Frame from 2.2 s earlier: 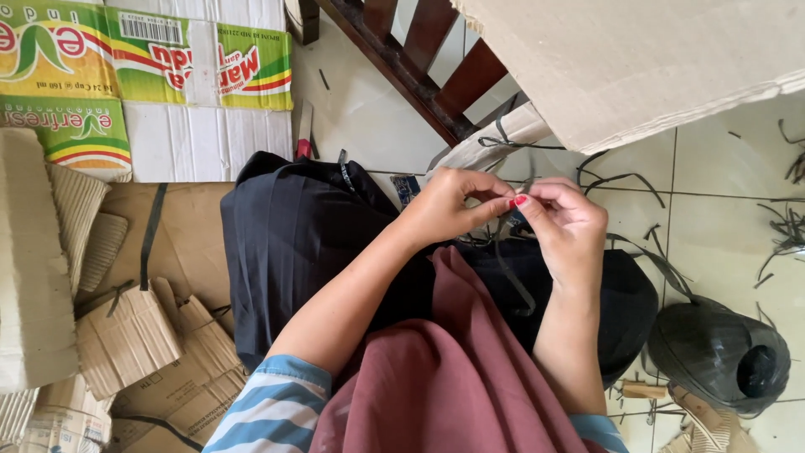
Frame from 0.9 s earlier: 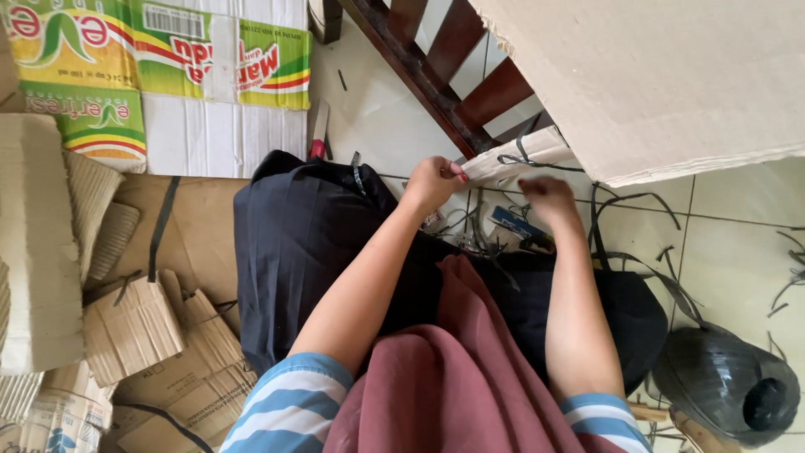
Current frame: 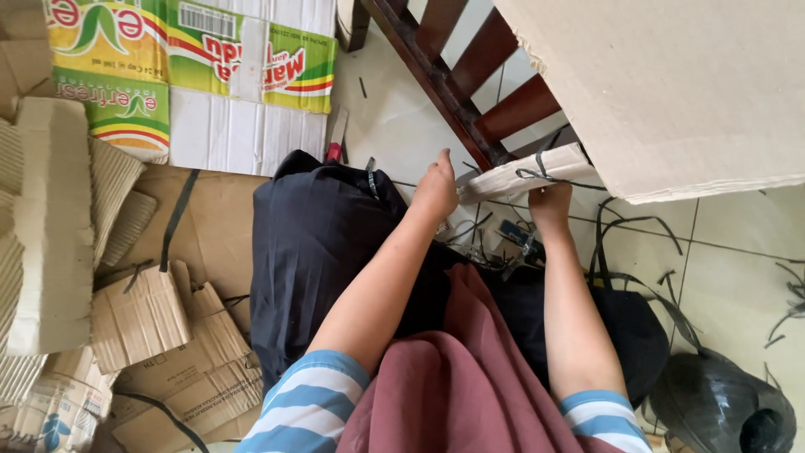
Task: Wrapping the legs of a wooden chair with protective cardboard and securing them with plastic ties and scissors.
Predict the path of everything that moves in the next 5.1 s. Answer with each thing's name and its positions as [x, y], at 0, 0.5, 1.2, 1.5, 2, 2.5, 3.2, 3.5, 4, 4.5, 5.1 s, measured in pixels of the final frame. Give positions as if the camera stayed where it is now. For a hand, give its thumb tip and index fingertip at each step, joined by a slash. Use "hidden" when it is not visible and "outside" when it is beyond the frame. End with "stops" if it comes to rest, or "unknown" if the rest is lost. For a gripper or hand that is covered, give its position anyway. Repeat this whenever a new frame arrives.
black plastic tie: [468, 195] [464, 180] [483, 211] [482, 221] [491, 223] [491, 217] [485, 210] [481, 212] [471, 208] [471, 208] [465, 212]
left hand: [444, 186]/[444, 151] [445, 184]/[443, 182] [492, 243]/[482, 245] [493, 217]/[507, 223] [487, 222]/[494, 214] [486, 222]/[492, 215] [478, 203]/[473, 203] [477, 211]/[475, 208] [468, 211]/[461, 211] [467, 208]/[457, 205] [450, 208]/[437, 203]
right hand: [536, 174]/[532, 177] [514, 174]/[505, 183] [487, 226]/[487, 221] [478, 233]/[478, 228] [496, 224]/[506, 207] [492, 220]/[497, 223] [499, 226]/[491, 217] [489, 235]/[481, 220] [489, 226]/[475, 225] [482, 227]/[476, 221] [479, 227]/[472, 217]

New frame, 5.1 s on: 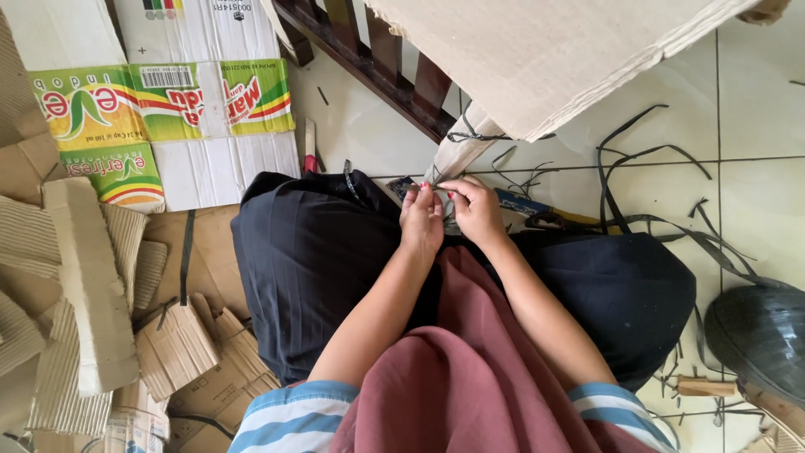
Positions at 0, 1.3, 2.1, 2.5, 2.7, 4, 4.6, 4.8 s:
left hand: [427, 180]/[417, 179] [451, 182]/[459, 176] [449, 183]/[456, 177] [442, 173]/[453, 170] [437, 170]/[436, 159] [444, 189]/[436, 158] [440, 181]/[419, 171] [427, 167]/[402, 160]
right hand: [450, 193]/[439, 186] [460, 180]/[458, 186] [459, 176]/[461, 172] [460, 176]/[455, 170] [464, 177]/[449, 172] [451, 179]/[444, 179] [448, 183]/[447, 183] [466, 175]/[466, 178]

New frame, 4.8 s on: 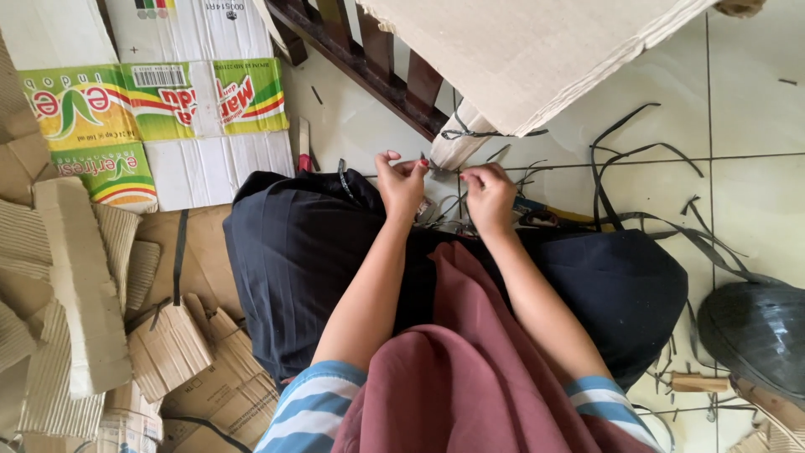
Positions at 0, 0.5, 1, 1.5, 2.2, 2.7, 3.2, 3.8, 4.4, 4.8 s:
black-handled scissors: hidden hidden [494, 232] [484, 201] [472, 196] [485, 193] [534, 181] [545, 189] hidden hidden
black plastic tie: hidden hidden hidden hidden hidden hidden hidden [489, 226] [506, 196] [462, 192]
left hand: [423, 163]/[398, 156] [440, 199]/[434, 187] [456, 245]/[456, 241] [476, 233]/[464, 221] [420, 182]/[426, 199] [436, 183]/[443, 200] [423, 229]/[416, 220] [499, 243]/[506, 220] [482, 240]/[501, 215] [407, 249]/[410, 240]
right hand: [462, 171]/[463, 173] [505, 202]/[501, 203] [493, 236]/[498, 227] [493, 214]/[493, 202] [482, 216]/[491, 198] [506, 211]/[508, 185] [556, 207]/[568, 185] [567, 203]/[571, 194] [521, 176]/[514, 181] [490, 197]/[486, 206]

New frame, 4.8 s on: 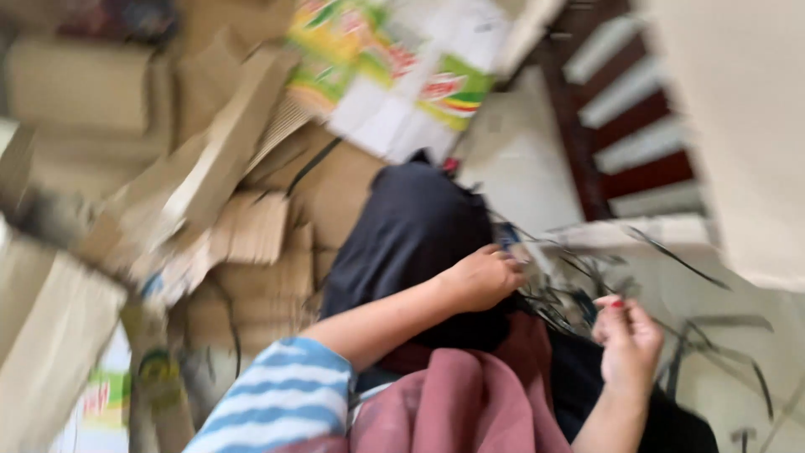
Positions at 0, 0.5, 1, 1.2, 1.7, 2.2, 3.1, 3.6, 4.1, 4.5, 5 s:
long folded cardboard strip: [233, 138] [233, 138] [233, 138] [233, 138] [319, 150] [467, 209] [804, 388] [765, 355] [698, 343] [690, 324] [651, 292]
black plastic tie: [591, 279] [485, 191] [432, 179] [431, 182] [427, 184] [564, 256] outside [783, 341] [725, 286] [733, 274] [688, 222]
left hand: [508, 286]/[514, 281] [421, 236]/[433, 225] [318, 170]/[321, 157] [285, 162]/[246, 125] [322, 183]/[297, 136] [440, 205]/[452, 174] [702, 340]/[703, 281] [700, 296]/[695, 268] [613, 280]/[585, 253] [622, 244]/[631, 146] [573, 144]/[532, 90]
right hand: [614, 301]/[602, 305] [488, 215]/[495, 236] [450, 192]/[455, 201] [446, 197]/[451, 204] [436, 195]/[442, 205] [450, 273]/[491, 235] outside/[798, 381] [780, 279]/[774, 291] [711, 297]/[719, 300] [716, 274]/[721, 283] [652, 225]/[676, 231]

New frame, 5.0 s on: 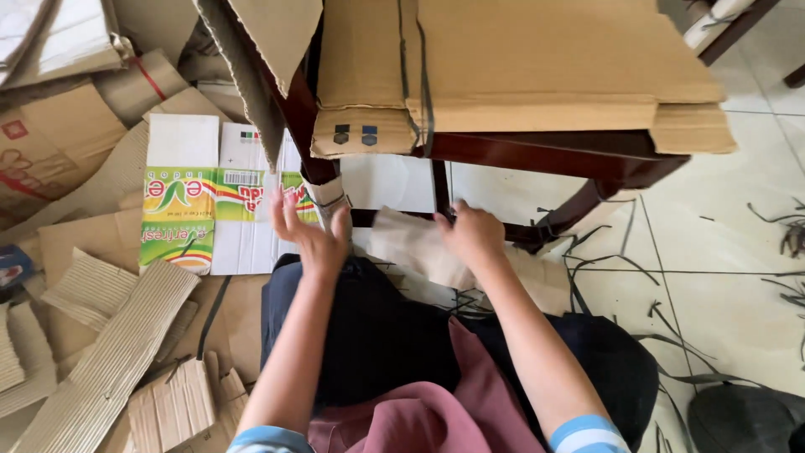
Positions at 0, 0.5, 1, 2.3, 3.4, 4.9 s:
long folded cardboard strip: [465, 258] [440, 217] [436, 214] [433, 221] stops
black plastic tie: [453, 204] [441, 188] [425, 225] [433, 242] [427, 253] [429, 217]
left hand: [350, 205]/[293, 193] [415, 237]/[413, 199] [416, 237]/[406, 206] [417, 263]/[424, 260] [433, 270]/[425, 273] [420, 204]/[429, 206]
right hand: [434, 219]/[455, 212] [434, 185]/[444, 195] [444, 251]/[426, 254] [425, 216]/[441, 210] [427, 237]/[430, 217] [443, 220]/[431, 218]

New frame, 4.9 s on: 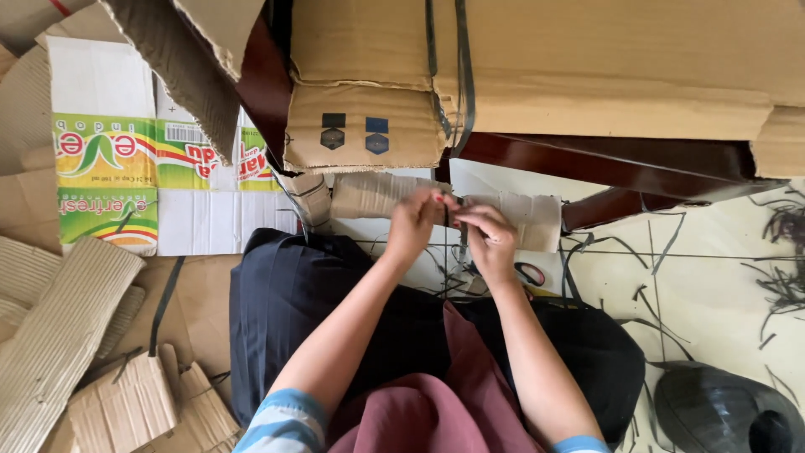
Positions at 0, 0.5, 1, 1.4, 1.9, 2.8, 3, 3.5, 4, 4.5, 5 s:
black plastic tie: [449, 211] [460, 203] [460, 201] [460, 212] [436, 200] [455, 205] [460, 206] [461, 190] [461, 203] [461, 190] [455, 198]
left hand: [440, 197]/[450, 199] [448, 205]/[452, 180] [447, 206]/[449, 201] [447, 205]/[449, 202] [447, 219]/[445, 199] [444, 218]/[450, 218] [456, 231]/[461, 230] [465, 202]/[457, 178] [455, 206]/[458, 204] [456, 199]/[458, 193] [449, 196]/[450, 187]
right hand: [464, 215]/[452, 214] [458, 215]/[459, 211] [474, 212]/[464, 212] [466, 202]/[450, 203] [452, 202]/[447, 200] [476, 198]/[470, 195] [471, 183]/[472, 186] [475, 180]/[477, 181] [462, 191]/[467, 195] [457, 206]/[463, 190] [460, 202]/[462, 204]

